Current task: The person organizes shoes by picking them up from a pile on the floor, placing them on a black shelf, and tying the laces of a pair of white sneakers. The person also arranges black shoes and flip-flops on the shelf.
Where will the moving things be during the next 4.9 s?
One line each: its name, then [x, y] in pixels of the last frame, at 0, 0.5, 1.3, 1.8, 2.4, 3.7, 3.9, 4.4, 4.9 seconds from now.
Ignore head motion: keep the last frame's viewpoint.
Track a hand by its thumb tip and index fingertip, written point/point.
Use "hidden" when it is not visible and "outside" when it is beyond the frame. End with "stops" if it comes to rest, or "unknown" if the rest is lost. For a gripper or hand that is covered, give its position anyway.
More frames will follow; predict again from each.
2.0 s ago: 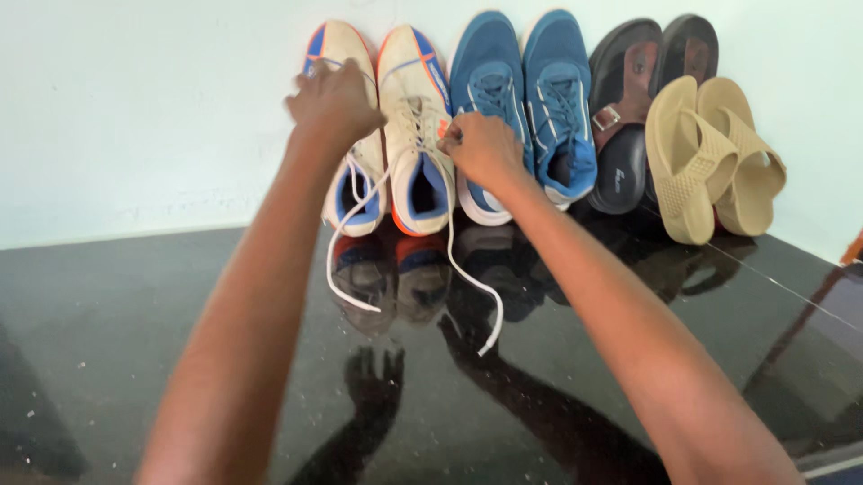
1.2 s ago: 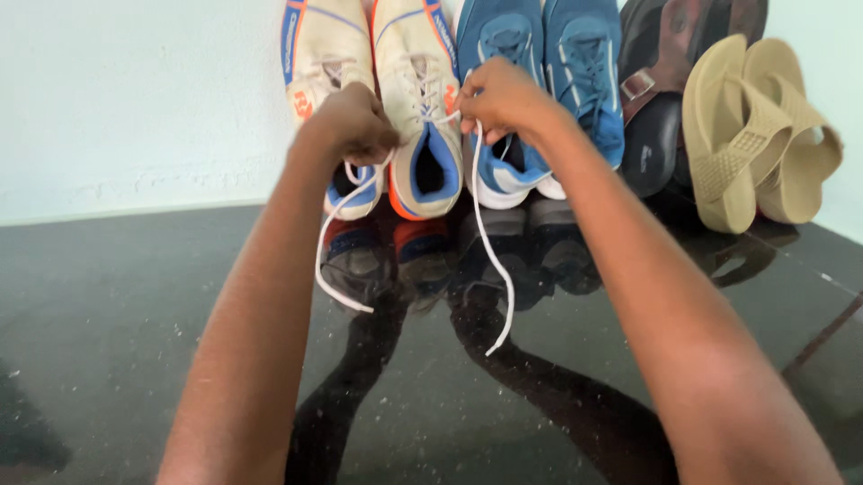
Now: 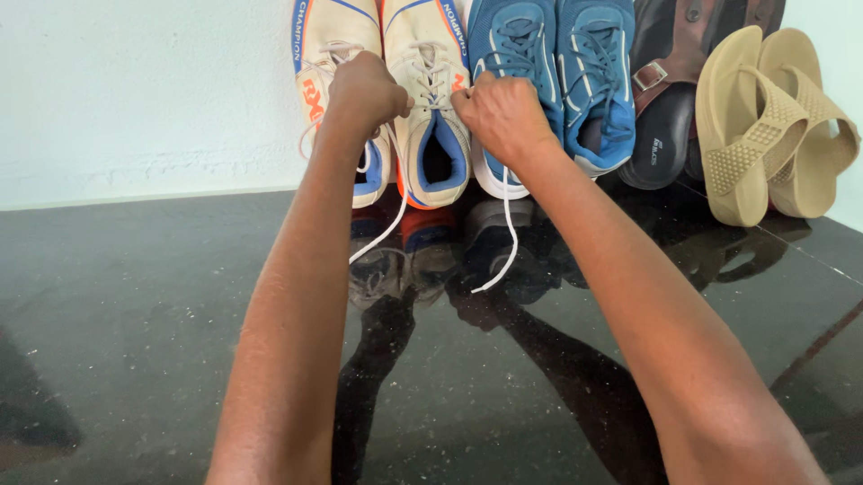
white shoelace: [431, 105] [430, 106] [427, 68] [442, 51] [456, 36] [445, 42] [450, 43] [452, 59] [421, 57]
left hand: [405, 105]/[388, 103] [394, 99]/[380, 95] outside outside outside [445, 47]/[438, 24] [429, 30]/[428, 22] [452, 46]/[443, 45] [415, 19]/[416, 41]
right hand: [476, 101]/[478, 101] [482, 115]/[476, 109] outside/[497, 13] outside outside [455, 8]/[452, 11] [459, 5]/[457, 16] [455, 49]/[452, 51] [429, 34]/[447, 49]

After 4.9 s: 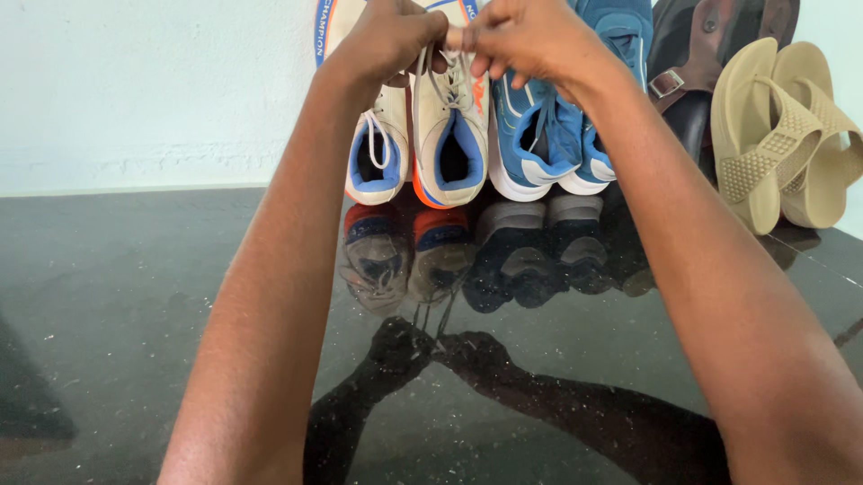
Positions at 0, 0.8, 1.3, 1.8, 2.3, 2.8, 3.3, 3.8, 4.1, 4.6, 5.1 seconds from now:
white shoelace: [446, 65] [452, 95] [453, 108] stops
left hand: [443, 28]/[441, 49] [400, 65]/[399, 62] [388, 78]/[393, 71] [390, 83]/[409, 54] [418, 99]/[427, 91] [408, 93]/[428, 91] [419, 110]/[431, 103] [419, 107]/[417, 94] [411, 106]/[409, 96] [396, 93]/[400, 98] [410, 98]/[430, 86]
right hand: [456, 42]/[472, 57] [513, 120]/[518, 122] [525, 148]/[530, 151] [473, 121]/[487, 120] [464, 109]/[467, 118] [480, 121]/[484, 120] [482, 129]/[491, 134] [491, 121]/[495, 120] [497, 120]/[500, 124] [510, 115]/[511, 115] [494, 109]/[483, 106]

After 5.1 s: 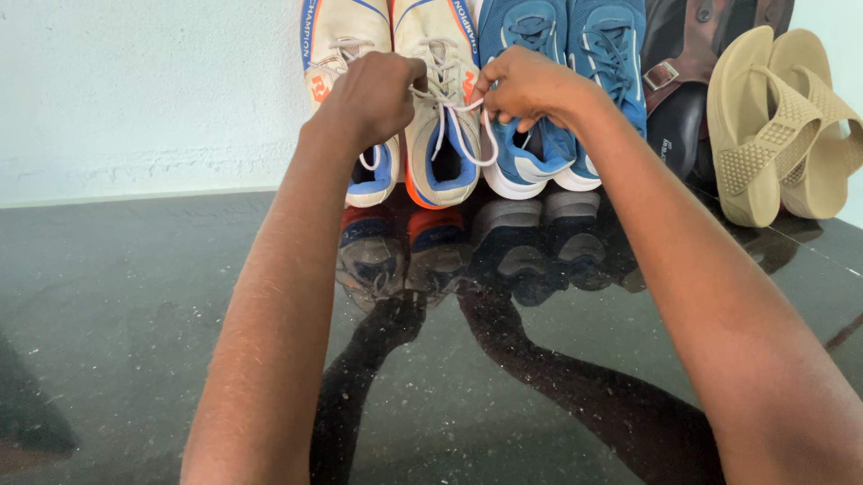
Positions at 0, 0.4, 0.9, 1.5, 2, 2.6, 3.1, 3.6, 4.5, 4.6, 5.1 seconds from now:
white shoelace: [445, 106] [446, 114] [446, 108] [446, 108] [442, 105] [443, 114] [442, 127] [439, 116] stops
left hand: [398, 95]/[419, 83] [432, 105]/[429, 90] [414, 94]/[416, 89] [401, 99]/[405, 96] [386, 99]/[392, 97] [402, 126]/[399, 106] [413, 113]/[425, 92] [416, 109]/[423, 94] [427, 96]/[421, 93] [423, 98]/[419, 94] [425, 112]/[426, 98]
right hand: [484, 104]/[473, 101] [462, 123]/[469, 114] [477, 118]/[477, 111] [487, 110]/[480, 102] [505, 108]/[495, 99] [463, 120]/[464, 102] [447, 121]/[445, 118] [444, 114]/[442, 105] [450, 113]/[446, 107] [449, 117]/[445, 109] [469, 122]/[482, 103]

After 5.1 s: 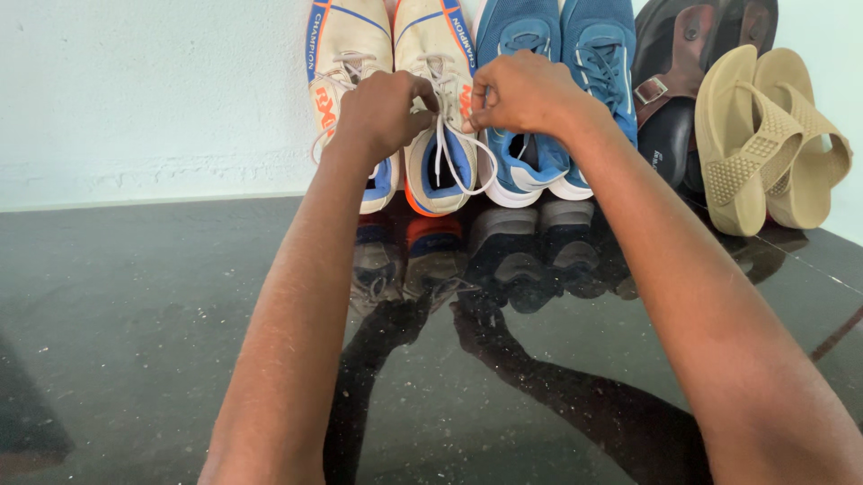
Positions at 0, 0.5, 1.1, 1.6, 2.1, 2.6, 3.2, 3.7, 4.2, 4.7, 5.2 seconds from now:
white shoelace: [442, 123] [444, 120] [445, 120] [443, 116] [451, 119] [462, 109] [466, 77] [470, 63] [472, 59] [459, 63] [460, 73]
left hand: [428, 122]/[429, 109] [423, 119]/[416, 109] [412, 109]/[410, 104] [405, 100]/[391, 92] [405, 95]/[393, 81] [394, 26]/[394, 16] [460, 35]/[464, 39] [477, 43]/[474, 57] [472, 40]/[470, 41] [465, 55]/[457, 43] [453, 42]/[450, 42]
right hand: [470, 133]/[482, 114] [464, 145]/[472, 132] [476, 119]/[468, 116] [496, 120]/[469, 118] [511, 100]/[507, 94] [536, 45]/[533, 34] [491, 23]/[498, 33] [481, 25]/[479, 26] [486, 27]/[488, 29] [475, 61]/[469, 36] [467, 50]/[469, 54]

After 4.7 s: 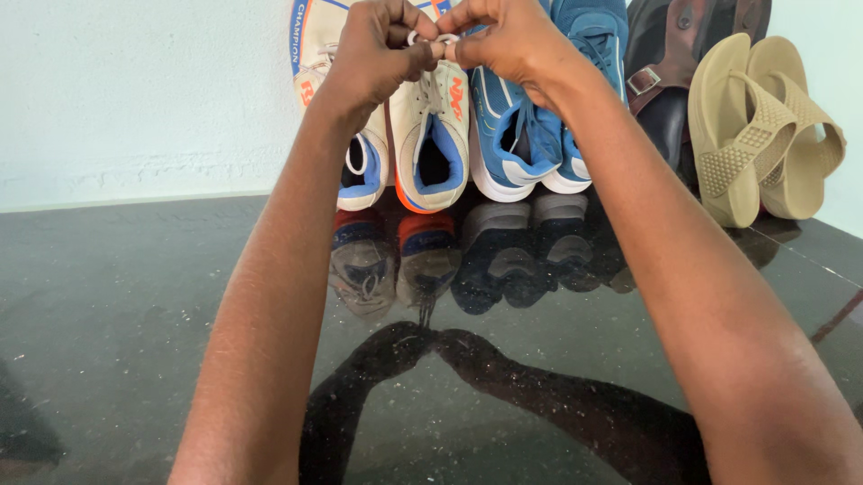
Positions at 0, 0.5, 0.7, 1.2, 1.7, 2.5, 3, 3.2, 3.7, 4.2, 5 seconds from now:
white shoelace: [434, 57] [435, 67] [437, 69] [438, 75] [441, 77] [439, 67] [443, 59] [443, 54] [431, 68] [427, 106] [437, 115]
left hand: [440, 49]/[431, 36] [426, 36]/[424, 35] [415, 24]/[424, 32] [419, 51]/[415, 45] [431, 79]/[429, 91] [444, 75]/[443, 70] [430, 71]/[451, 69] [423, 54]/[452, 45] [415, 52]/[409, 39] [342, 38]/[344, 50] [371, 40]/[351, 39]
right hand: [451, 54]/[444, 30] [441, 43]/[445, 48] [439, 46]/[444, 51] [440, 47]/[447, 50] [445, 56]/[446, 52] [445, 60]/[444, 53] [447, 40]/[453, 36] [452, 37]/[453, 36] [444, 56]/[449, 47] [494, 135]/[488, 131] [476, 132]/[494, 143]

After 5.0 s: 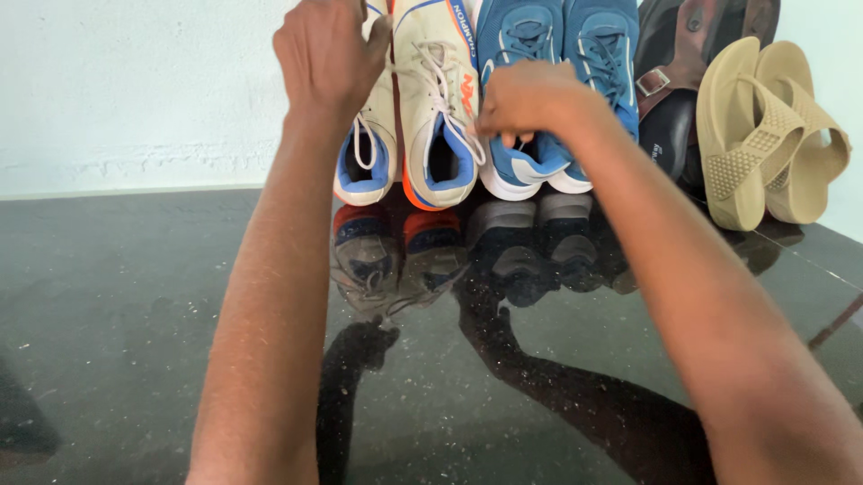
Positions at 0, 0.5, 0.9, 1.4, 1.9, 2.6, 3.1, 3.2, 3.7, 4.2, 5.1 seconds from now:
left hand: [377, 27]/[356, 25] [407, 79]/[432, 68] [424, 76]/[427, 75] [420, 64]/[422, 65] [411, 79]/[409, 65] [404, 32]/[389, 25] unknown
right hand: [484, 126]/[501, 138] [455, 111]/[483, 106] [454, 128]/[471, 108] [462, 134]/[468, 127] [461, 94]/[458, 93] [459, 71]/[454, 73] [442, 84]/[449, 82] [442, 84]/[450, 75] [657, 164]/[672, 161] outside outside

